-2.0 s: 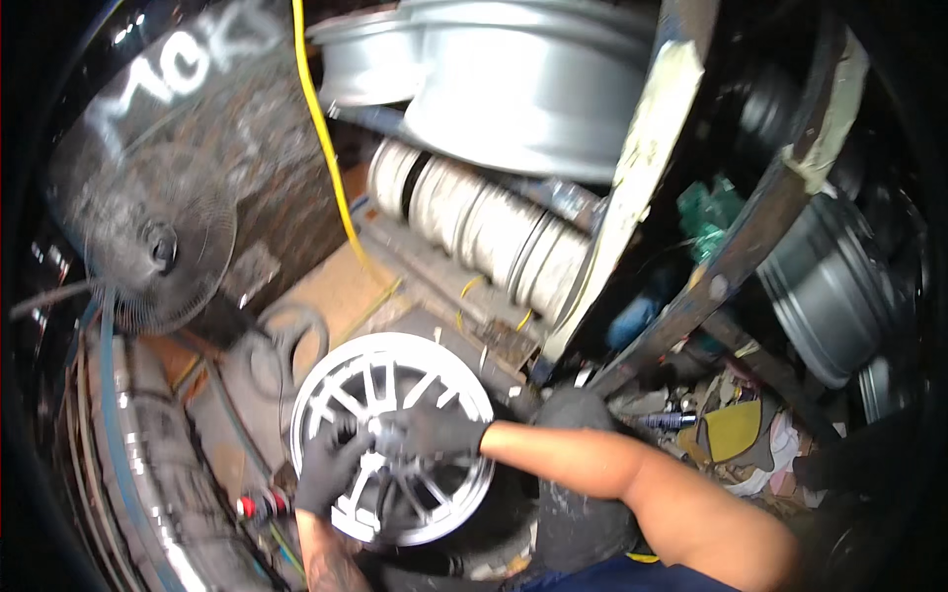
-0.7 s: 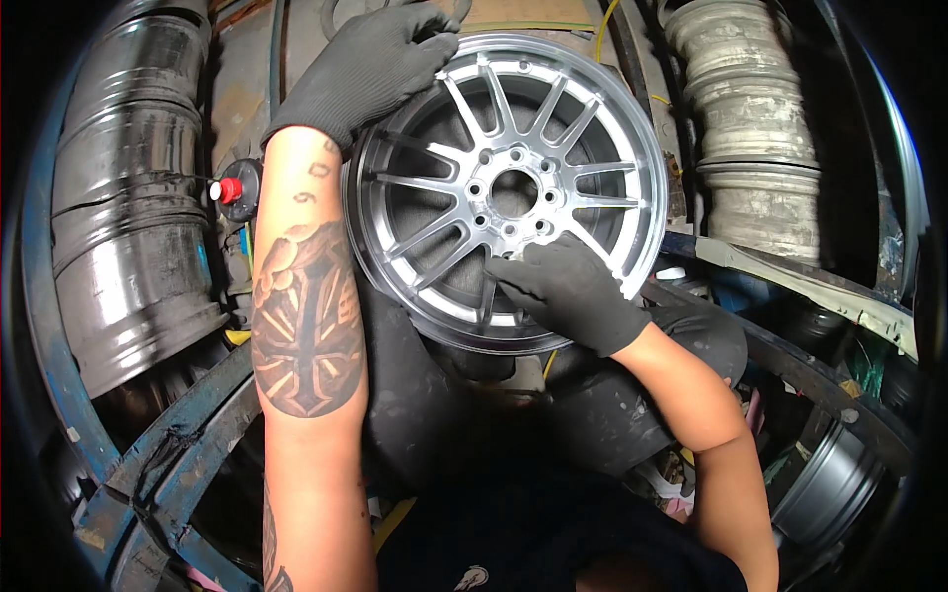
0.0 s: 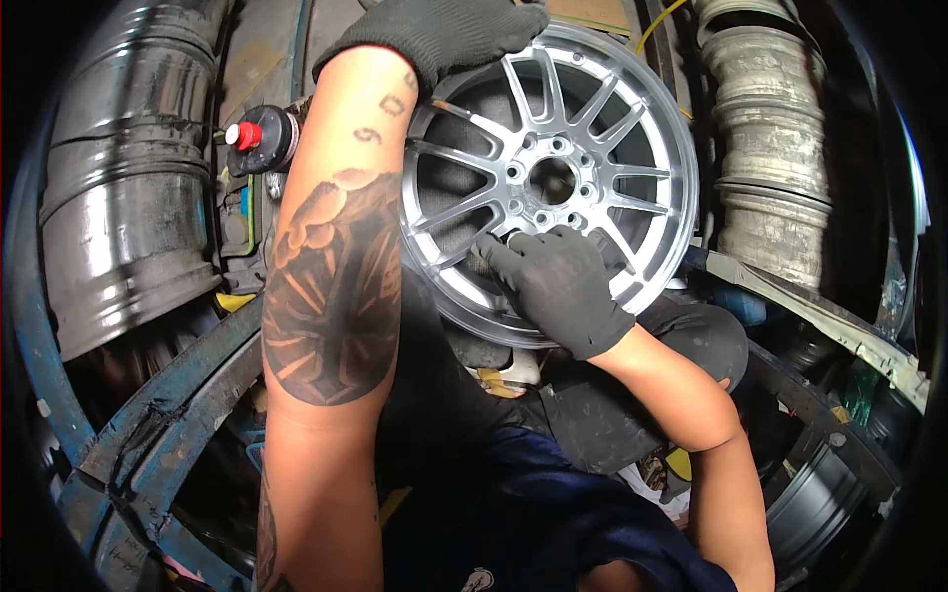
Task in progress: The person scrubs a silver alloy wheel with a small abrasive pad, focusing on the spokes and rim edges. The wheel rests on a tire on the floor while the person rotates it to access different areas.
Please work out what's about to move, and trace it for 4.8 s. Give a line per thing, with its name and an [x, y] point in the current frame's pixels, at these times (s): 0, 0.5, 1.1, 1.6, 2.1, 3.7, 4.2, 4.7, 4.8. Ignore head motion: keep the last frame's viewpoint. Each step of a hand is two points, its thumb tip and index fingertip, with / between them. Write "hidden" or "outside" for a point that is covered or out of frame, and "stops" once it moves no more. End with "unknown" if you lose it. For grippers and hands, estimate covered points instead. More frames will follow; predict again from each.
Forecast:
silver multi-spoke alloy wheel: [545, 181] [538, 183] [543, 184] [542, 184] [566, 179] [555, 182] stops
small gray abrasive pad: [480, 258] [485, 246] [483, 252] [484, 249] [518, 247] [515, 224] [516, 231] [515, 223] [528, 199]
left hand: [523, 20]/[498, 19] outside [519, 1]/outside [534, 12]/[515, 2] [539, 34]/[516, 22] [555, 55]/[531, 46] [560, 62]/[532, 58] [522, 64]/[522, 49] [511, 73]/[517, 60]
right hand: [510, 271]/[487, 250] [507, 276]/[486, 254] [513, 273]/[488, 254] [503, 270]/[492, 257] [533, 269]/[527, 259] [531, 240]/[521, 233] [530, 240]/[518, 231] [527, 240]/[520, 225] [534, 222]/[531, 205]

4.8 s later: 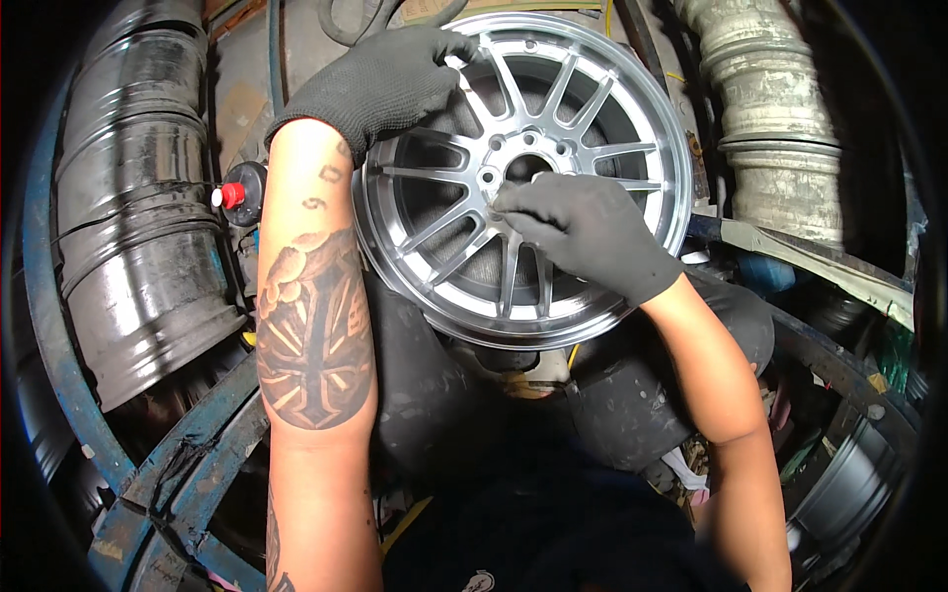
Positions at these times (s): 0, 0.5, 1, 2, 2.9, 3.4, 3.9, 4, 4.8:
silver multi-spoke alloy wheel: [523, 178] [533, 177] [524, 177] [519, 178] [518, 177] [508, 175] [494, 156] [504, 152] [523, 179]
small gray abrasive pad: [504, 204] [560, 169] [520, 206] [498, 222] [499, 239] [493, 224] [492, 211] [510, 181] [601, 120]
left hand: [457, 81]/[465, 65] [490, 140]/[497, 137] [480, 101]/[478, 86] [422, 58]/[419, 43] [456, 57]/[450, 35] [403, 55]/[395, 36] [375, 50]/[381, 33] [385, 50]/[393, 36] [480, 175]/[469, 172]
right hand: [512, 227]/[508, 209] [534, 188]/[526, 171] [530, 232]/[536, 213] [536, 249]/[505, 231] [527, 250]/[499, 232] [532, 249]/[500, 228] [522, 240]/[503, 210] [532, 204]/[536, 188] [584, 131]/[574, 127]

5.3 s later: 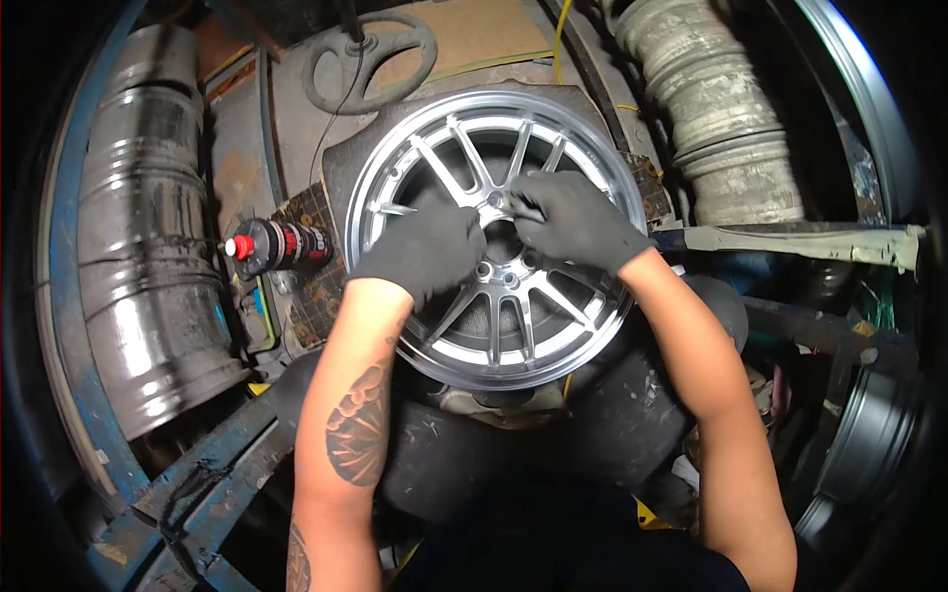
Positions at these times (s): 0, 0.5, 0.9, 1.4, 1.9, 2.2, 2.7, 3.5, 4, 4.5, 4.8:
silver multi-spoke alloy wheel: [498, 240] [485, 239] [484, 239] [479, 247] [479, 249] [473, 250] [485, 248] [490, 245] [499, 238] [500, 238] [508, 239]
small gray abrasive pad: [512, 200] [534, 291] [537, 292] [482, 316] [472, 315] [470, 317] [469, 311] [474, 315] [545, 223] [550, 207] [552, 212]
left hand: [475, 233]/[463, 226] [442, 139]/[429, 130] [439, 139]/[423, 127] [403, 108]/[397, 107] [419, 114]/[411, 102] [408, 102]/[405, 92] [414, 111]/[407, 108] [412, 116]/[397, 114] [407, 162]/[396, 182] [414, 161]/[399, 170] [447, 246]/[429, 154]
right hand: [516, 219]/[516, 204] [558, 306]/[536, 294] [560, 302]/[535, 292] [516, 331]/[482, 307] [503, 327]/[471, 315] [500, 324]/[469, 315] [503, 320]/[471, 309] [501, 320]/[471, 309] [565, 238]/[546, 220] [566, 229]/[547, 209] [567, 228]/[554, 208]

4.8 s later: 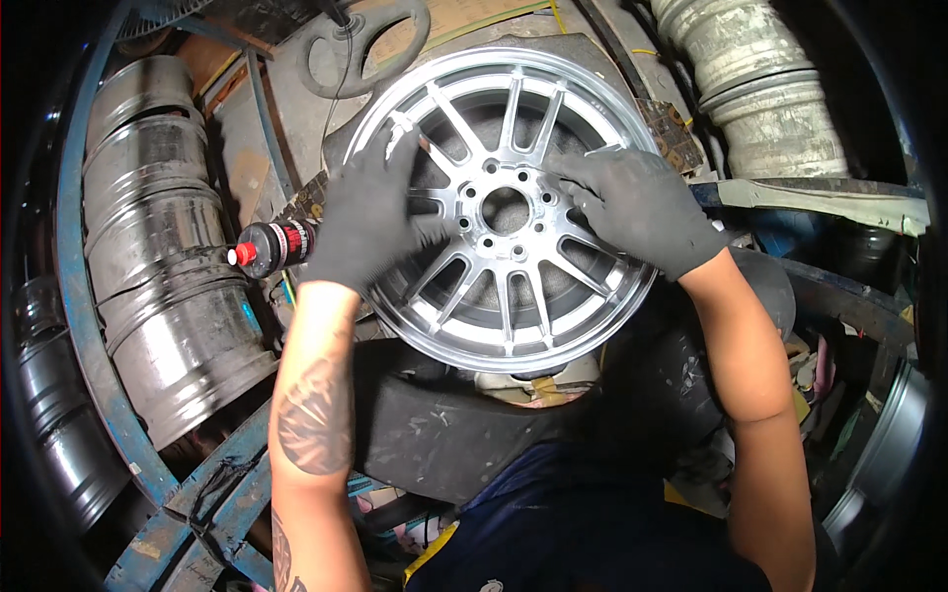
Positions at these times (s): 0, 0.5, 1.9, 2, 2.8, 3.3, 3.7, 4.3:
silver multi-spoke alloy wheel: [502, 212] [511, 211] [513, 211] [517, 211] [486, 236] stops
small gray abrasive pad: [554, 175] [587, 129] [520, 159] [517, 160] [504, 311] [518, 255] [530, 249] [489, 282]
left hand: [446, 223]/[412, 130] [468, 256]/[430, 153] [410, 202]/[423, 223] [396, 186]/[418, 202] [541, 66]/[548, 67] [476, 252]/[469, 240] [490, 243]/[482, 243] [378, 132]/[376, 131]
right hand: [572, 191]/[557, 169] [615, 153]/[596, 131] [541, 184]/[516, 158] [536, 182]/[512, 155] [515, 304]/[505, 303] [514, 245]/[518, 257] [505, 276]/[501, 263] [502, 312]/[497, 283]

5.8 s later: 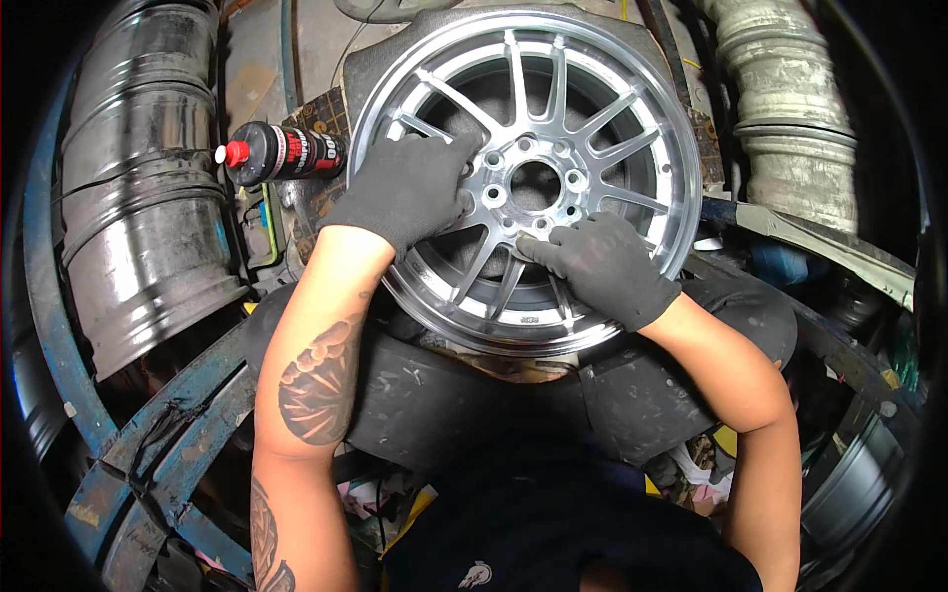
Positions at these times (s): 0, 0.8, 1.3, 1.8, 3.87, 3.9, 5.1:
silver multi-spoke alloy wheel: [529, 184] [531, 184] [530, 186] [528, 185] [517, 187] [517, 186] [504, 190]
small gray abrasive pad: [521, 246] [520, 241] [519, 242] [513, 231] [532, 229] [532, 229] [530, 238]
left hand: [457, 197]/[468, 139] [459, 179]/[472, 137] [450, 176]/[474, 134] [458, 176]/[463, 130] [472, 140]/[482, 86] [471, 141]/[485, 89] [481, 101]/[509, 90]
right hand: [556, 260]/[525, 246] [550, 259]/[523, 244] [544, 260]/[522, 244] [548, 247]/[517, 225] [540, 243]/[543, 234] [540, 244]/[542, 234] [541, 253]/[532, 238]

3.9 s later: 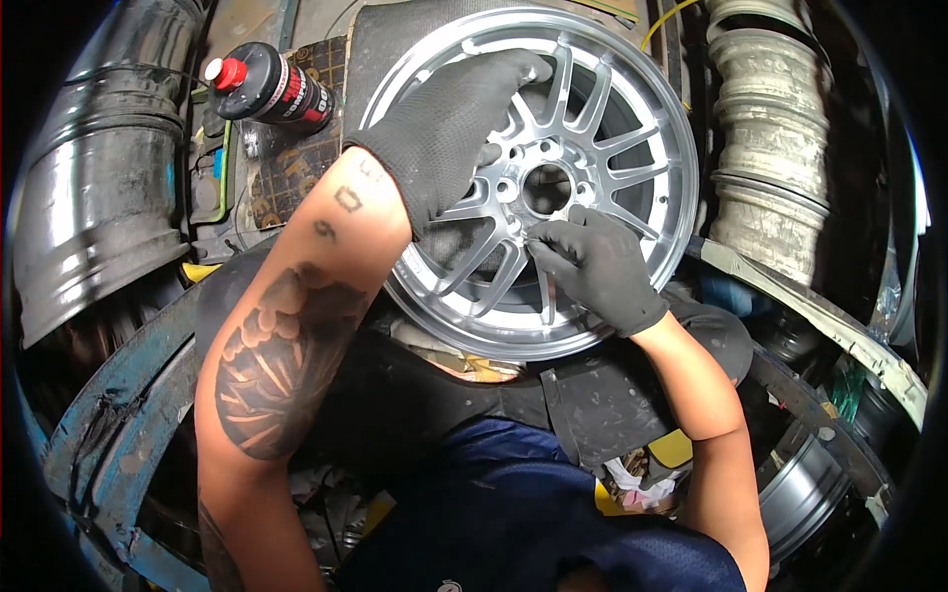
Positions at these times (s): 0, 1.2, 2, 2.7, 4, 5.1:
silver multi-spoke alloy wheel: [536, 186] [526, 189] [535, 187] [539, 189] [559, 160] [566, 158]
small gray abrasive pad: [532, 231] [526, 240] [545, 223] [521, 244] [540, 251] [436, 233]
left hand: [510, 129]/[535, 81] [545, 94]/[566, 92] [518, 117]/[540, 84] [509, 145]/[529, 67] outside/[547, 10] outside
right hand: [538, 247]/[540, 238] [534, 256]/[529, 240] [546, 238]/[543, 225] [531, 263]/[520, 240] [536, 262]/[542, 264] [460, 276]/[449, 232]

